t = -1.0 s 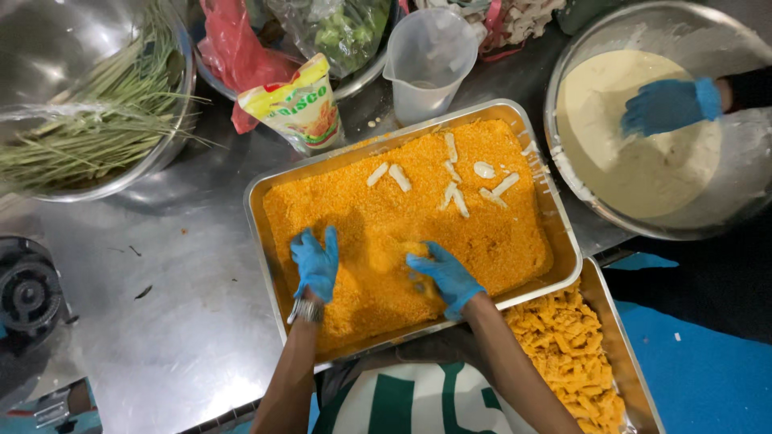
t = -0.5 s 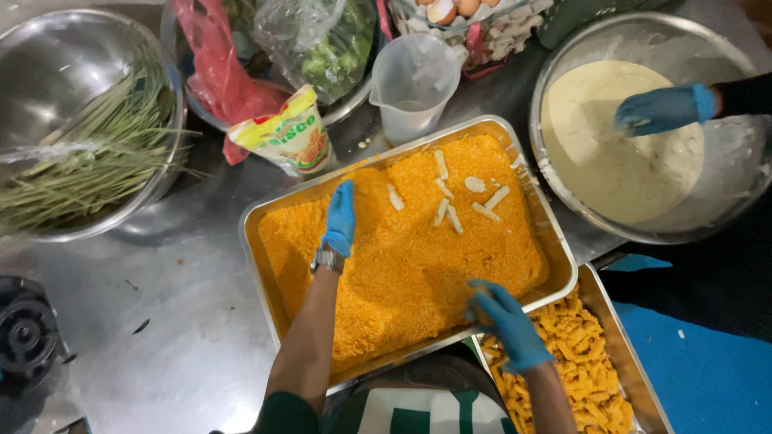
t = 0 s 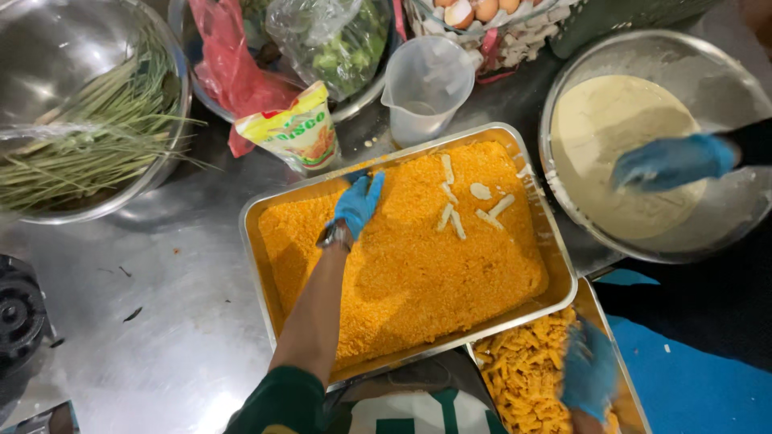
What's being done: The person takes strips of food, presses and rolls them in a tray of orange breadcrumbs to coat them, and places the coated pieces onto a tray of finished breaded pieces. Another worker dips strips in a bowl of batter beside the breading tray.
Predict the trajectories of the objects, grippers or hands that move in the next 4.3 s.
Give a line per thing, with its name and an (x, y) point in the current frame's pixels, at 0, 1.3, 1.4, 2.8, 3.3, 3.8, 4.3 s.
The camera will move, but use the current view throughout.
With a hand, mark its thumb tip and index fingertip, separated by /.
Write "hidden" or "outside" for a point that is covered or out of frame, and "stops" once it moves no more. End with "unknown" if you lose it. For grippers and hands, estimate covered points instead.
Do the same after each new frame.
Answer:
battered food strip: hidden hidden hidden hidden (349, 263) (413, 295) hidden
battered food strip: hidden hidden hidden (312, 268) (318, 257) (414, 271) hidden
left hand: (382, 182)/(383, 167) (353, 212)/(363, 200) (356, 217)/(362, 210) (333, 267)/(325, 249) (331, 267)/(319, 249) (335, 285)/(318, 273) (410, 229)/(407, 209)
right hand: (564, 331)/(574, 316) (389, 212)/(396, 220) (389, 214)/(391, 217) (319, 214)/(328, 195) (352, 245)/(348, 239) (411, 275)/(407, 268) (581, 371)/(575, 365)

